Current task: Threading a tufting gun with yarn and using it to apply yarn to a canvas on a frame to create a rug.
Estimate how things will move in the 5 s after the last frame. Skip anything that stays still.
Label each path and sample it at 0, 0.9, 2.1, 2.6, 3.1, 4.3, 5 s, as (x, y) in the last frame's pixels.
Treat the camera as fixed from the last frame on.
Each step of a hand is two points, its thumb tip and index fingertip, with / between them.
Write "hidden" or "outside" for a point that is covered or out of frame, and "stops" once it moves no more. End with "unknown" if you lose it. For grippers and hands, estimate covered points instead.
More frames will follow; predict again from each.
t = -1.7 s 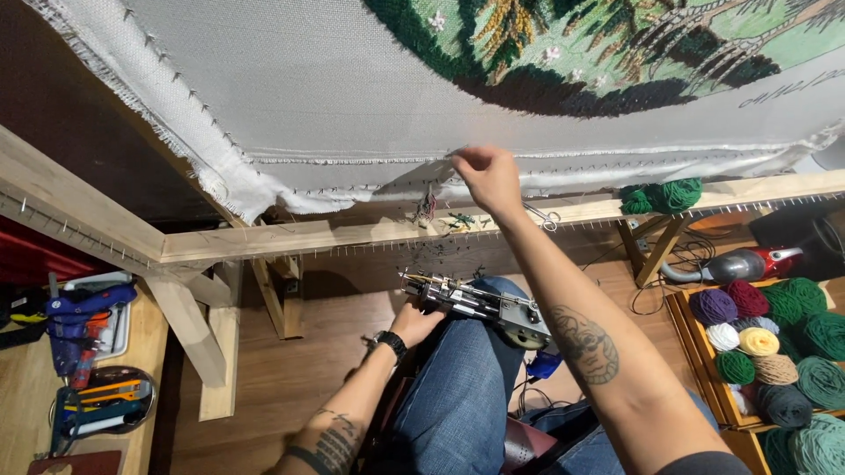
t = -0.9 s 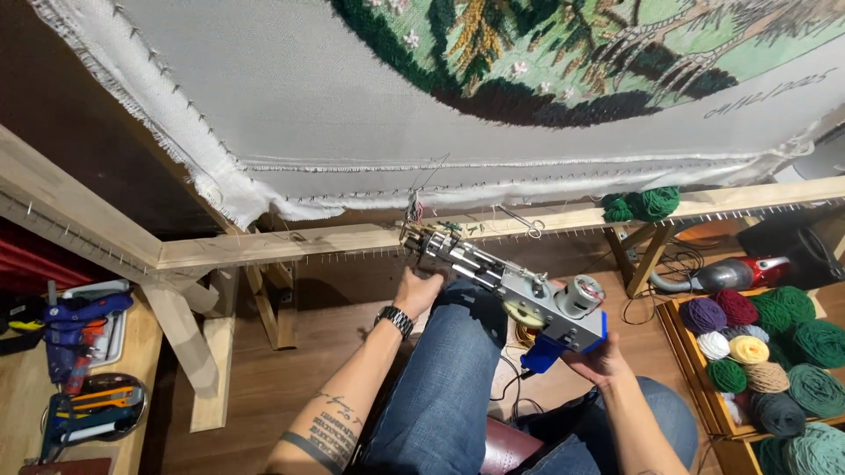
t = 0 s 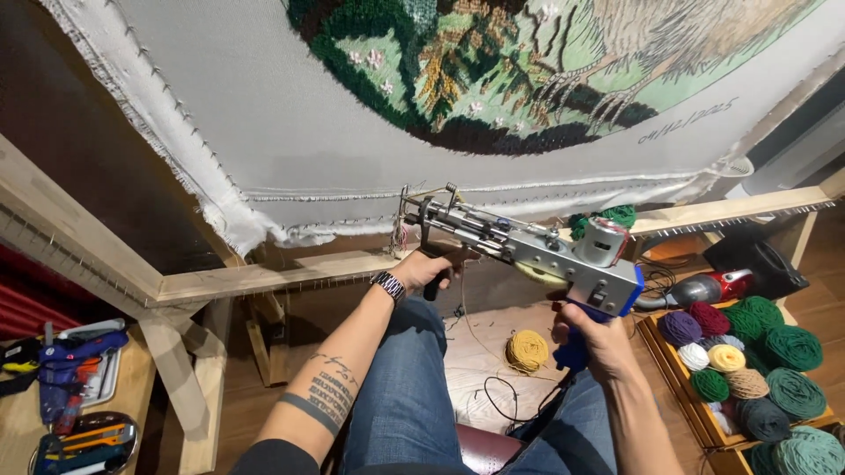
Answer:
silver and blue tufting gun: (539, 253) (577, 238) (595, 171) (585, 159) (565, 141) (552, 127) (553, 116)
yellow yarn strand: (429, 193) (446, 156) (489, 79) (484, 71) (492, 70) (469, 60) (471, 55)
left hand: (459, 263)/(464, 258) (492, 255)/(492, 250) (509, 161)/(513, 178) (505, 152)/(506, 171) (500, 136)/(498, 156) (488, 119)/(470, 132) (488, 113)/(472, 127)
right hand: (556, 307)/(565, 310) (614, 300)/(614, 301) (596, 229)/(596, 235) (585, 214)/(589, 225) (566, 199)/(568, 200) (564, 189)/(585, 172) (575, 167)/(583, 193)

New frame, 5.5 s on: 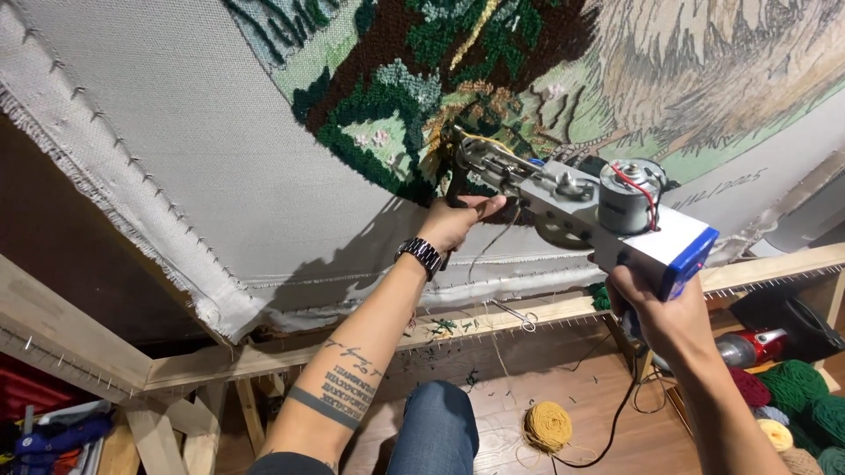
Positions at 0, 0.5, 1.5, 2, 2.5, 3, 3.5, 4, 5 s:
silver and blue tufting gun: (581, 205) (676, 259) (778, 332) (756, 344) (778, 362) (738, 360) (700, 375) (731, 409) (569, 370)
yellow yarn strand: (486, 140) (532, 169) (549, 178) (537, 189) (542, 192) (531, 211) (505, 236) (520, 243) (440, 287)
left hand: (503, 197)/(493, 198) (540, 248)/(550, 245) (580, 291)/(587, 288) (562, 308)/(571, 308) (577, 321)/(567, 320) (572, 317)/(547, 322) (511, 299)/(503, 273) (470, 258)/(476, 250) (484, 359)/(475, 341)
right hand: (617, 266)/(621, 295) (746, 332)/(694, 287) (791, 392)/(726, 365) (766, 399)/(721, 369) (783, 407)/(719, 384) (781, 400)/(693, 361) (728, 418)/(671, 391) (765, 448)/(686, 410) (593, 404)/(593, 402)

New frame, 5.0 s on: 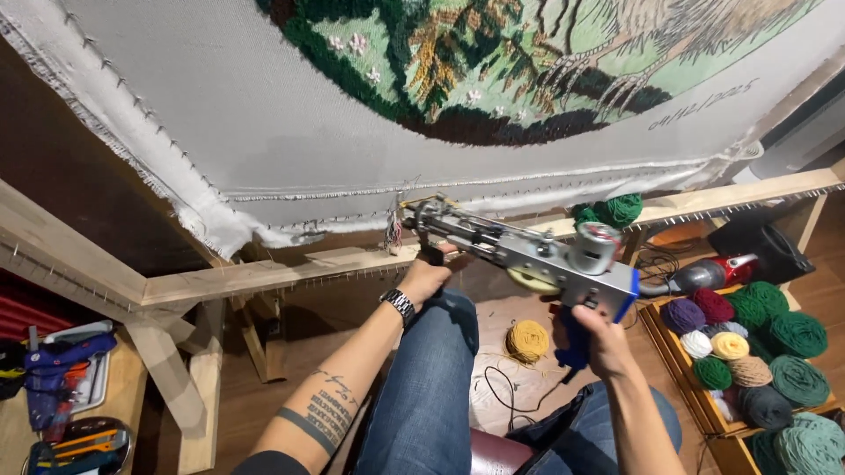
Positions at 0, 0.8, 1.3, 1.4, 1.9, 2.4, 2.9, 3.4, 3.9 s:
silver and blue tufting gun: (541, 259) (446, 320) (428, 310) (423, 310) (432, 312) (411, 300) stops
yellow yarn strand: (425, 202) (373, 302) (378, 302) (373, 304) (361, 297) (344, 275) (335, 245) (347, 244) (360, 225)
left hand: (467, 268)/(459, 254) (405, 333)/(403, 328) (352, 333)/(354, 328) (362, 324)/(367, 326) (378, 298)/(376, 301) (339, 256)/(345, 251) (337, 249)/(344, 249) (348, 245)/(359, 246) (354, 234)/(369, 239)
right hand: (565, 304)/(566, 304) (485, 382)/(491, 343) (499, 382)/(492, 352) (497, 380)/(490, 349) (500, 386)/(491, 356) (513, 261)/(519, 240) (502, 251)/(507, 236) (509, 262)/(508, 263) (486, 264)/(479, 255)

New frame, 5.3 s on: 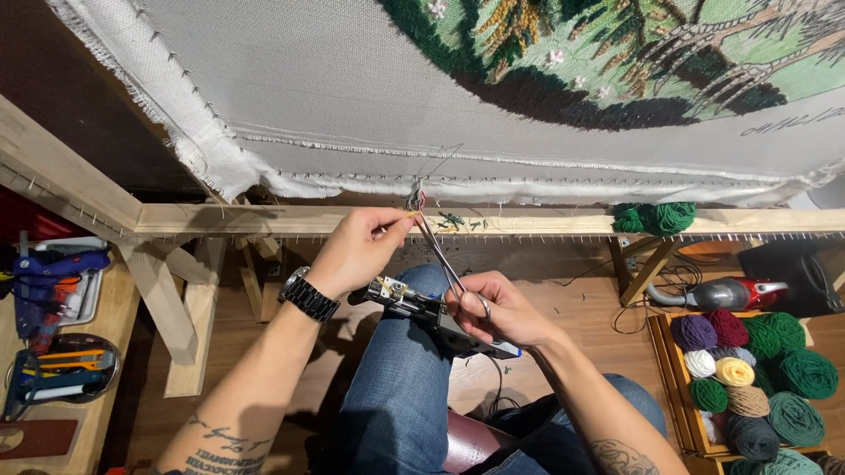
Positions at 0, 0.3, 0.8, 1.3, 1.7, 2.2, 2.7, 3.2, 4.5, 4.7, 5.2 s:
small metal scissors: (446, 267) (446, 267) (445, 272) (454, 275) (447, 274) (488, 233) (534, 221) stops
wire yarn threader with tassel: (417, 195) (417, 195) (417, 195) (417, 195) (417, 195) (417, 195) (417, 195) (417, 195) (320, 258) (301, 270) (289, 320)
yellow yarn strand: (411, 216) (411, 217) (412, 220) (417, 233) (414, 232) (373, 270) (370, 202) (388, 216) (452, 261) (433, 278) (372, 254)
left hand: (407, 221)/(418, 219) (409, 225)/(421, 219) (409, 228)/(423, 224) (410, 242)/(429, 245) (406, 243)/(425, 248) (397, 221)/(407, 220) (362, 210)/(376, 191) (391, 205)/(391, 176) (429, 134)/(429, 137) (343, 196)/(350, 192) (314, 286)/(320, 271)
right hand: (458, 294)/(451, 313) (451, 300)/(453, 313) (445, 308)/(455, 317) (465, 306)/(462, 316) (453, 312)/(467, 319) (502, 272)/(500, 268) (556, 236)/(547, 225) (486, 221)/(485, 214) (471, 204)/(462, 202) (442, 222)/(435, 222) (379, 262)/(376, 246)

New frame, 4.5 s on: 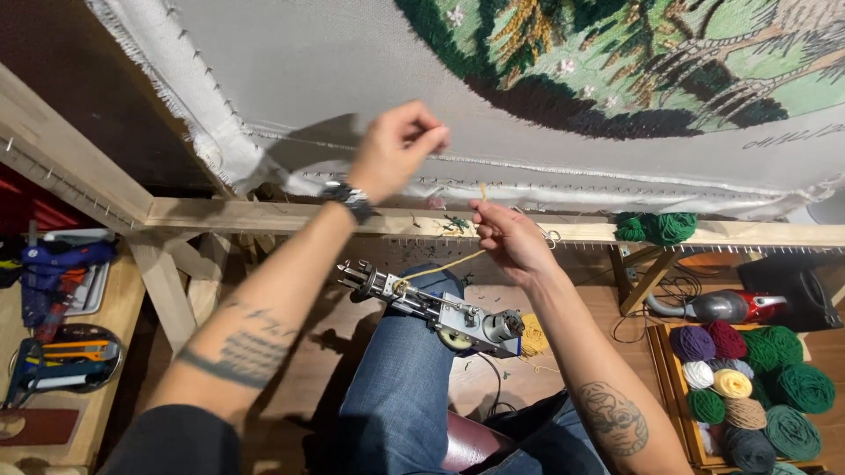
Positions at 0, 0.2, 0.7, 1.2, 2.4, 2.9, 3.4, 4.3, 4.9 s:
wire yarn threader with tassel: (329, 254) (311, 265) (295, 315) hidden (320, 307) (320, 314) (321, 314) (323, 308) (311, 309)
yellow yarn strand: (459, 260) (441, 276) (383, 250) (348, 267) (339, 264) hidden hidden hidden (334, 280)
left hand: (443, 135)/(442, 137) (358, 192)/(365, 188) (325, 279)/(331, 265) (331, 275)/(337, 262) (337, 272)/(337, 263) (342, 267)/(343, 261) (344, 266)/(341, 255) (340, 268)/(343, 264) (327, 311)/(327, 311)
right hand: (480, 205)/(471, 203) (452, 221)/(444, 221) (389, 258)/(387, 243) (350, 273)/(347, 264) (344, 262)/(339, 259) (351, 260)/(348, 258) (345, 260)/(339, 257) (348, 262)/(343, 256) (347, 267)/(342, 262)

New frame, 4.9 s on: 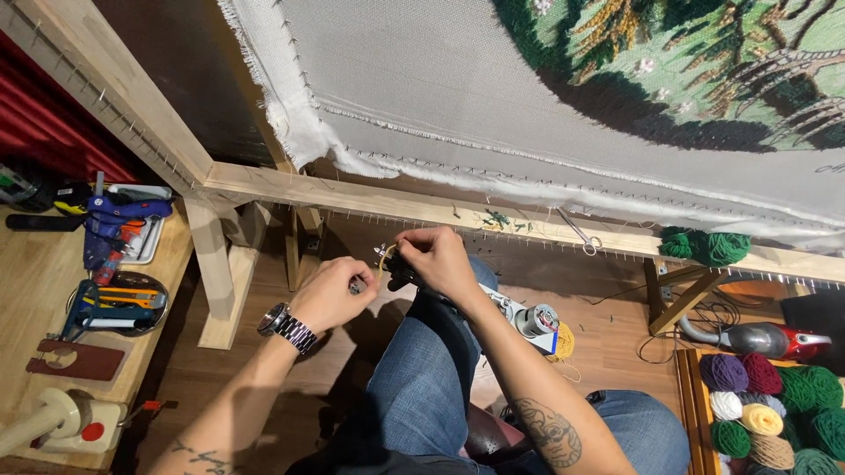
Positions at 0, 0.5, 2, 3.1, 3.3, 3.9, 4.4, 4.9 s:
silver and blue tufting gun: (494, 306) (494, 306) (494, 306) (459, 295) (466, 295) (486, 277) (601, 251) (723, 287)
wire yarn threader with tassel: (357, 284) hidden hidden (396, 201) (457, 173) (455, 183) stops
yellow yarn strand: (384, 259) (379, 257) (396, 255) (396, 257) (395, 255) (390, 218) (503, 163) (622, 145)
left hand: (375, 287)/(374, 288) (367, 270)/(373, 260) (400, 217)/(403, 207) (415, 290)/(407, 290) (411, 291)/(413, 292) (420, 261)/(422, 262) (519, 220)/(506, 223) (587, 273)/(577, 272)
right hand: (398, 247)/(393, 242) (395, 253)/(388, 247) (416, 204)/(422, 190) (478, 171)/(476, 165) (532, 141)/(533, 133) (539, 226)/(527, 212) (615, 322)/(618, 306) (746, 350)/(723, 343)

